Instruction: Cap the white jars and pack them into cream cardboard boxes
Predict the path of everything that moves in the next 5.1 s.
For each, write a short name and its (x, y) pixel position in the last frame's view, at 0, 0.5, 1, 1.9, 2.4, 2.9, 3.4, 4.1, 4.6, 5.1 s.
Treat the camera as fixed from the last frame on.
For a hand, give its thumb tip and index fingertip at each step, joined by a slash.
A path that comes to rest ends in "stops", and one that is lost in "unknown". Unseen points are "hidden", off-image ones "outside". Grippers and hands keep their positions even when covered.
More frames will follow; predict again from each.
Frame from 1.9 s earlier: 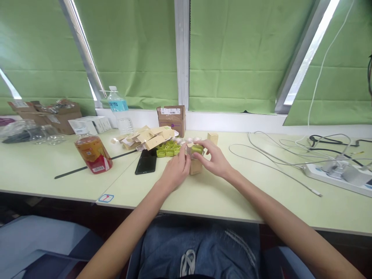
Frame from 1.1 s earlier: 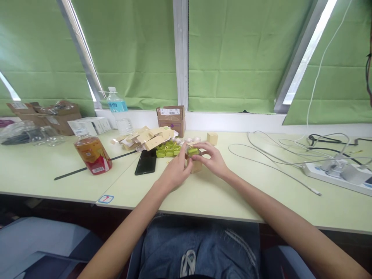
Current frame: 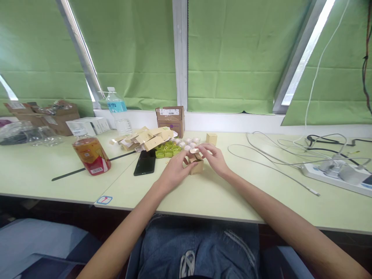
small cream cardboard box: (196, 166) (196, 165) (193, 164) (213, 144) stops
left hand: (197, 163)/(195, 159) (197, 162)/(194, 154) (195, 161)/(195, 161) (193, 161)/(194, 162) (192, 171)/(191, 171) (193, 172)/(194, 169) (191, 171)/(190, 166) (196, 174)/(202, 165) (156, 147)/(155, 143) (155, 150)/(155, 146)
right hand: (199, 148)/(196, 149) (197, 158)/(193, 158) (196, 165)/(190, 159) (216, 150)/(214, 151) (203, 164)/(204, 165) (202, 164)/(204, 166) (198, 164)/(196, 165) (196, 169)/(191, 166) (190, 173)/(192, 175) (191, 171)/(186, 167)

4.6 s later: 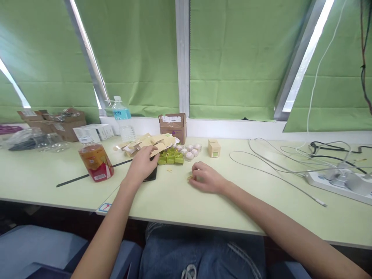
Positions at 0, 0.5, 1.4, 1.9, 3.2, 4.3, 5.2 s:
green plastic lid: (179, 160) (179, 160) (185, 160) (188, 160) (200, 165) stops
tiny yellow plastic spoon: (189, 179) (186, 174) (197, 168) (193, 172) (202, 162) hidden hidden
right hand: (191, 181)/(193, 183) (192, 179)/(187, 175) (200, 171)/(196, 170) (192, 178)/(191, 176) (201, 165)/(201, 166) (205, 167)/(203, 172) (204, 169)/(201, 173)

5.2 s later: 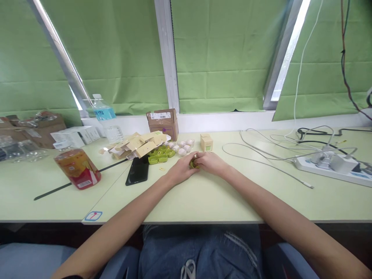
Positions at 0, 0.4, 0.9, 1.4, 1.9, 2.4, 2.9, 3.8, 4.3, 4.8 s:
right hand: (198, 164)/(195, 168) (197, 165)/(195, 169) (194, 159)/(199, 157) (197, 160)/(195, 158) (196, 163)/(198, 160) (196, 160)/(196, 158) stops

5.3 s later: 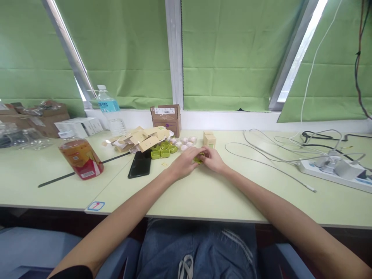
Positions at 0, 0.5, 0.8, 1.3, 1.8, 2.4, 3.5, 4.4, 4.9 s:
green plastic lid: (199, 158) (202, 154) (201, 155) (201, 154) (205, 153) (202, 151) (200, 153) (203, 151) (200, 146)
small white jar: (184, 147) (184, 147) (184, 147) (184, 147) (185, 148) (192, 154) (190, 153) (189, 147) (195, 149)
left hand: (201, 162)/(206, 151) (199, 158)/(199, 153) (197, 160)/(195, 163) (198, 159)/(197, 157) (187, 152)/(187, 143) (198, 158)/(195, 155) (193, 159)/(192, 151) (196, 152)/(190, 144) (200, 150)/(196, 143)
right hand: (197, 157)/(198, 154) (202, 157)/(200, 152) (199, 156)/(198, 156) (199, 153)/(200, 154) (203, 149)/(202, 148) (204, 147)/(204, 148) (201, 147)/(200, 151) (203, 144)/(202, 148) (202, 143)/(200, 140)

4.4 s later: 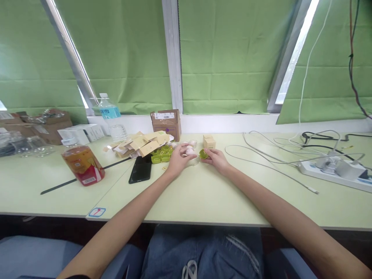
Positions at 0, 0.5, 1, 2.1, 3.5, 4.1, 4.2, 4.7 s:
small white jar: (189, 151) (195, 152) (198, 154) (197, 154) (197, 153) (199, 153) (198, 153) (197, 155)
left hand: (197, 156)/(191, 147) (200, 154)/(196, 146) (203, 157)/(199, 150) (199, 158)/(202, 153) (201, 157)/(198, 150) stops
right hand: (203, 147)/(203, 151) (203, 147)/(201, 143) (203, 145)/(202, 151) (202, 148)/(196, 147) (199, 161)/(193, 146) (201, 155)/(193, 149) (200, 156)/(192, 149) (196, 160)/(190, 151)

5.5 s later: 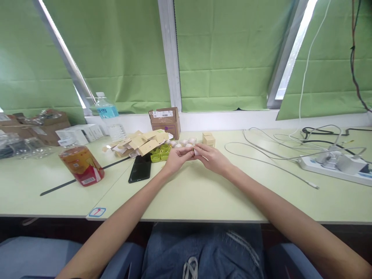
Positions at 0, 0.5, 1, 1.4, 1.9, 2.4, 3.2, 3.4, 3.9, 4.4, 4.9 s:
green plastic lid: hidden hidden hidden (195, 145) (192, 149) (189, 146) (192, 152) stops
small white jar: (196, 153) (195, 153) (194, 150) (195, 151) (193, 155) (190, 151) stops
left hand: (197, 153)/(197, 151) (195, 153)/(198, 153) (198, 152)/(194, 146) (199, 154)/(195, 144) (193, 146)/(191, 151) (194, 149)/(186, 147) (198, 156)/(193, 151) (197, 156)/(192, 150) (198, 157)/(193, 153) stops
right hand: (196, 156)/(189, 149) (196, 157)/(189, 149) (195, 156)/(190, 142) (197, 155)/(192, 144) (196, 157)/(190, 148) (198, 155)/(195, 141) (193, 162)/(193, 144) stops

